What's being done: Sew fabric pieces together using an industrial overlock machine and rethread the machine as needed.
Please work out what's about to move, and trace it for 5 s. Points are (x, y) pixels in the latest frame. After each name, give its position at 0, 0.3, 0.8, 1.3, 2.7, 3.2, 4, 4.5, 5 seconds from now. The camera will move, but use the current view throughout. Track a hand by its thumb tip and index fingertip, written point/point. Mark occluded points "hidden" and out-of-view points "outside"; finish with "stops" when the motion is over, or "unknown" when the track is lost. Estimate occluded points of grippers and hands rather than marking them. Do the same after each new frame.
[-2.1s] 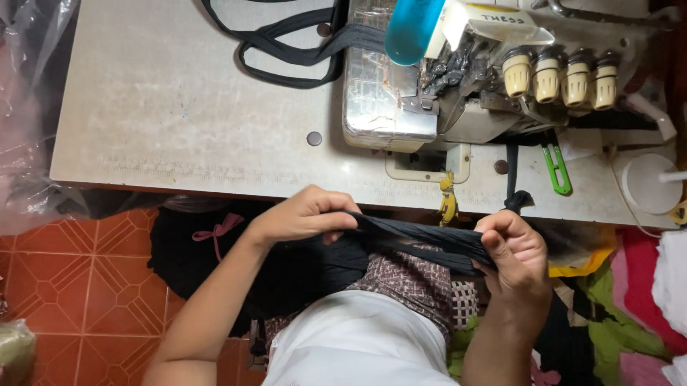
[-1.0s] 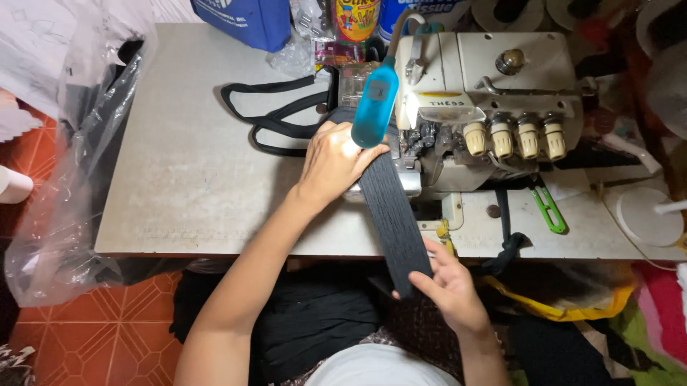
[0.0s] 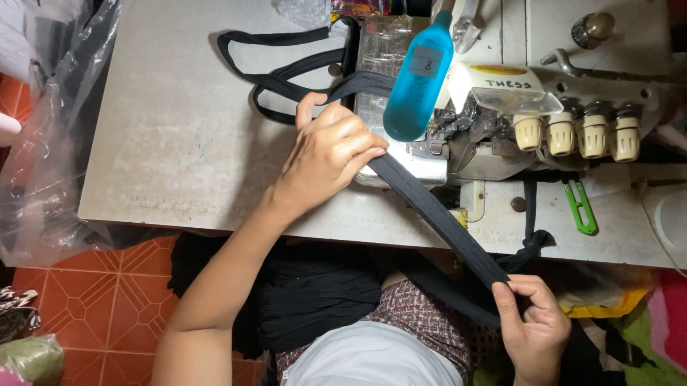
black fabric strip: (442, 220) (431, 227) (414, 263) (415, 254) (423, 200) (423, 202) (415, 244) (420, 260) (415, 251)
left hand: (384, 148)/(380, 148) (370, 134)/(375, 150) (414, 195)/(434, 162) (419, 198)/(424, 163) (410, 214)/(432, 184) (403, 230)/(422, 200) (392, 345)/(392, 347) (381, 349)/(380, 320) (393, 353)/(401, 339)
right hand: (501, 284)/(506, 290) (470, 292)/(482, 275) (401, 311)/(409, 319) (401, 326)/(391, 334) (425, 218)/(417, 233) (407, 258)/(403, 249) (396, 353)/(404, 336) (414, 357)/(413, 347) (400, 365)/(400, 366)

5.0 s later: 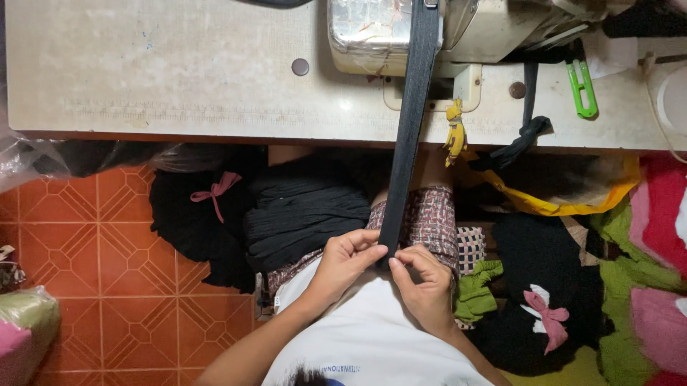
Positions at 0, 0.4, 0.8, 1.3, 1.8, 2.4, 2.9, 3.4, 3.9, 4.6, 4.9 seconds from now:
black fabric strip: (406, 145) (408, 144) (406, 137) (408, 115) (413, 110) (417, 86) (425, 45) (424, 48) (422, 64) (424, 23) (432, 8)
left hand: (385, 249)/(392, 238) (386, 266)/(381, 255) (370, 125)/(388, 102) (379, 77)/(428, 57) (380, 78)/(423, 55) (392, 75)/(429, 58) (417, 116)/(425, 107) (409, 134)/(419, 118) (399, 46)/(423, 44) (394, 60)/(416, 49) (389, 62)/(433, 28)
right hand: (393, 259)/(393, 260) (389, 255)/(381, 242) (383, 259)/(374, 268) (383, 239)/(377, 246) (389, 220)/(399, 222) (380, 174)/(409, 176) (430, 137)/(419, 142) (430, 158)/(406, 158) (414, 153)/(401, 165) (426, 67)/(413, 92) (450, 38)/(436, 84)

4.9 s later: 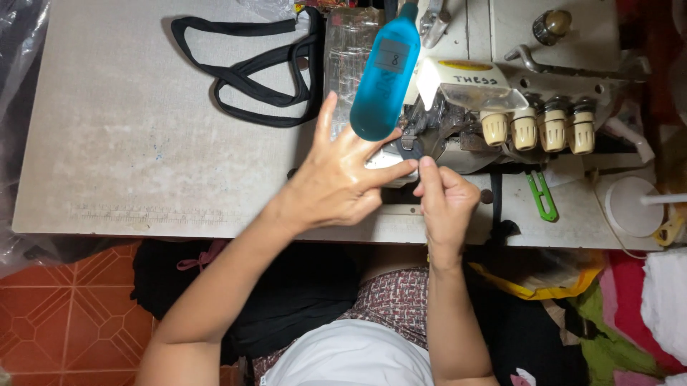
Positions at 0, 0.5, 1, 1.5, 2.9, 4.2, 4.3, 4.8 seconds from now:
black fabric strip: (411, 148) (384, 34) (384, 34) hidden hidden hidden hidden hidden
black fabric strip: hidden hidden hidden hidden (323, 271) (417, 222) (414, 222) (386, 226)
left hand: (376, 183)/(413, 162) (381, 171)/(404, 137) (248, 102)/(240, 105) (256, 275)/(250, 274) (299, 256)/(290, 254) (348, 152)/(345, 156) (354, 147)/(348, 149) (356, 149)/(355, 156)
right hand: (427, 161)/(417, 196) (433, 210)/(422, 241) (424, 241)/(418, 267) (345, 279)/(357, 303) (358, 303)/(357, 262) (483, 290)/(487, 295) (480, 290)/(484, 299) (413, 309)/(416, 296)

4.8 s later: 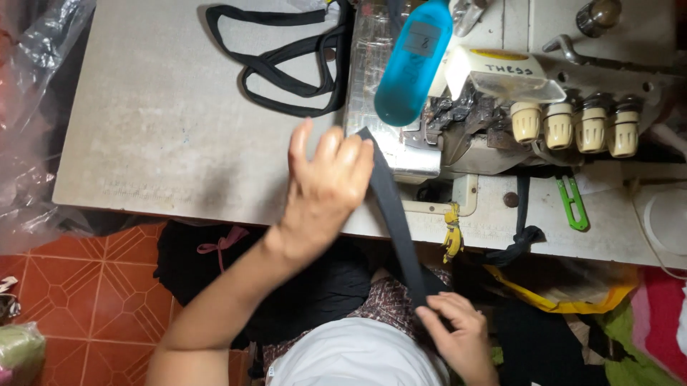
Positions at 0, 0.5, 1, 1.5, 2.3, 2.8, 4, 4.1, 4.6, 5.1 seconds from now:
black fabric strip: (397, 225) (403, 262) (408, 248) (410, 242) (415, 219) (417, 200) (409, 227) (410, 227) (412, 250) (417, 265)
left hand: (369, 144)/(368, 151) (425, 187)/(430, 149) (419, 199)/(423, 145) (416, 214)/(421, 151) (410, 213)/(422, 164) (405, 212)/(421, 174) (384, 335)/(398, 327) (386, 337)/(396, 338) (376, 328)/(365, 338) (414, 185)/(417, 185)
right hand: (420, 313)/(425, 299) (387, 324)/(391, 326) (389, 327)/(375, 329) (391, 316)/(403, 311) (394, 274)/(408, 284) (401, 233)/(414, 224) (377, 340)/(384, 345) (380, 345)/(388, 354) (391, 375)/(386, 362) outside

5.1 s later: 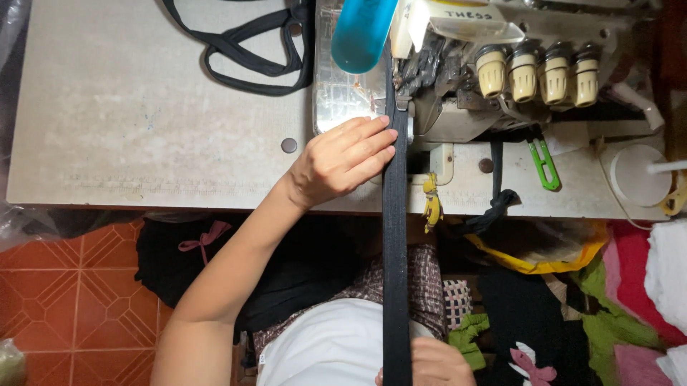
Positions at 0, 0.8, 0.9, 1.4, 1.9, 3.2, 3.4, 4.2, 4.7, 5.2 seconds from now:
black fabric strip: (395, 231) (392, 203) (394, 196) (397, 171) (396, 140) (370, 40) (282, 57) (332, 92) (246, 112) (237, 115)
left hand: (387, 150)/(390, 150) (381, 149)/(392, 146) (380, 151)/(392, 147) (379, 153)/(393, 148) (382, 157)/(391, 144) outside (198, 29)/(204, 8) (323, 95)/(319, 102) (249, 170)/(243, 156) (304, 101)/(314, 40)
right hand: (390, 384)/(376, 379) (379, 285)/(379, 271) (383, 276)/(382, 268) (387, 219)/(381, 225) (392, 177)/(382, 180) (419, 201)/(410, 227) (416, 208)/(408, 232) (498, 224)/(484, 247) (608, 171)/(616, 163) (523, 166)/(539, 155)

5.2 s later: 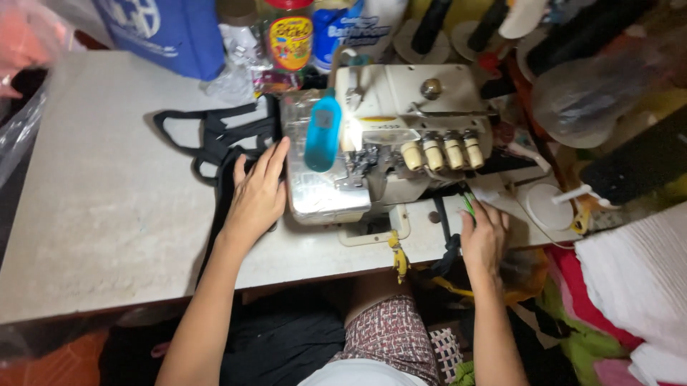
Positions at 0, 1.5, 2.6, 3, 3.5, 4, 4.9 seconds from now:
green thread snips: (469, 204) (487, 215) (499, 223) stops
bundle of black fabric strips: (284, 338) (284, 338) (284, 338) (284, 338) (284, 338) (290, 341) (466, 363)
left hand: (279, 185)/(282, 141) (332, 171)/(332, 162) (343, 167)/(338, 134) (319, 165)/(320, 146) (265, 349)/(255, 314) outside/(265, 318) (444, 309)/(465, 305)
right hand: (465, 211)/(473, 201) (486, 210)/(497, 199) unknown

